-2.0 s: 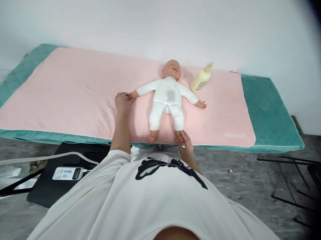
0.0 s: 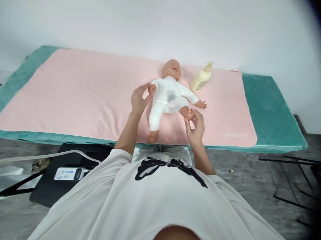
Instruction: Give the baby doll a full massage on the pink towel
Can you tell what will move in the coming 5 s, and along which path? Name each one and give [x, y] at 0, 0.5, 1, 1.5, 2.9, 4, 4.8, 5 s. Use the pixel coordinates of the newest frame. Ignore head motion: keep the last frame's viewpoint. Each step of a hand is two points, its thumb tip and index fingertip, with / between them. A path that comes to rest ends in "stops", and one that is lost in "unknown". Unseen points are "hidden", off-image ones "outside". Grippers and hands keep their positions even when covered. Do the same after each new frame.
left hand: [154, 94]/[150, 85] [138, 95]/[132, 88] [135, 102]/[131, 98] [136, 91]/[132, 84] [161, 98]/[161, 94] [133, 100]/[130, 96] [135, 93]/[131, 85] [146, 89]/[139, 78]
right hand: [186, 120]/[193, 109] [183, 138]/[186, 129] [179, 139]/[181, 131] [185, 136]/[191, 127] [187, 112]/[193, 101] [178, 142]/[178, 134] [180, 136]/[186, 131] [182, 130]/[190, 123]

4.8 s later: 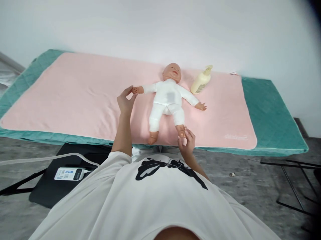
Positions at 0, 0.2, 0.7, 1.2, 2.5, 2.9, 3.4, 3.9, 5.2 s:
left hand: [137, 94]/[133, 87] [147, 91]/[141, 80] [164, 100]/[165, 92] [164, 102]/[165, 95] [137, 101]/[132, 99] [136, 102]/[133, 99] [143, 91]/[139, 84] [167, 99]/[167, 91] [140, 95]/[136, 89]
right hand: [180, 137]/[186, 131] [182, 131]/[190, 124] [184, 113]/[191, 103] [184, 113]/[191, 103] [178, 141]/[181, 133] [177, 142]/[180, 134] [184, 131]/[190, 122] [183, 112]/[186, 101] [185, 133]/[193, 119]

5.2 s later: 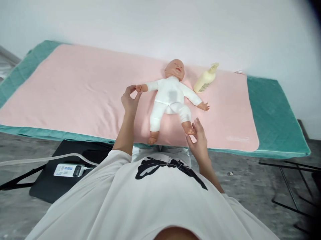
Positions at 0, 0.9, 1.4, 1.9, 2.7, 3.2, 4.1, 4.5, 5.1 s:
left hand: [141, 92]/[136, 87] [137, 100]/[135, 97] [143, 89]/[135, 77] [165, 98]/[164, 89] [157, 95]/[157, 90] [137, 96]/[132, 88] [135, 100]/[131, 96] [145, 89]/[143, 82] [161, 97]/[163, 92]
right hand: [187, 134]/[195, 120] [177, 142]/[181, 129] [184, 137]/[191, 125] [183, 117]/[186, 107] [187, 122]/[193, 110] [183, 139]/[190, 128] [180, 141]/[185, 132] [186, 133]/[190, 126] [187, 112]/[190, 102]

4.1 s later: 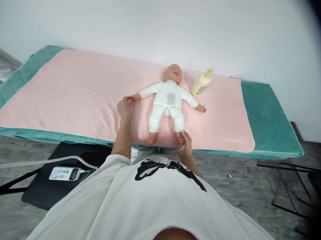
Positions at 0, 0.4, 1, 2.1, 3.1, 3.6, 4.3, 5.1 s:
left hand: [135, 103]/[131, 99] [144, 92]/[142, 85] [159, 100]/[162, 94] [152, 94]/[149, 87] [132, 97]/[131, 94] unknown
right hand: [178, 142]/[183, 133] [184, 134]/[187, 127] [185, 113]/[187, 104] [185, 124]/[191, 112] [176, 144]/[179, 137] [187, 129]/[196, 120] [196, 85]/[214, 81] [201, 81]/[216, 77]

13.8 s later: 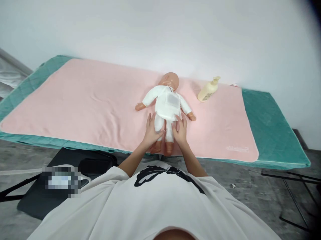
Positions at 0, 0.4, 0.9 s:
left hand: [166, 129]/[157, 113] [167, 121]/[170, 118] [166, 118]/[170, 115]
right hand: [172, 125]/[175, 116] [172, 122]/[168, 117] [173, 119]/[169, 115]

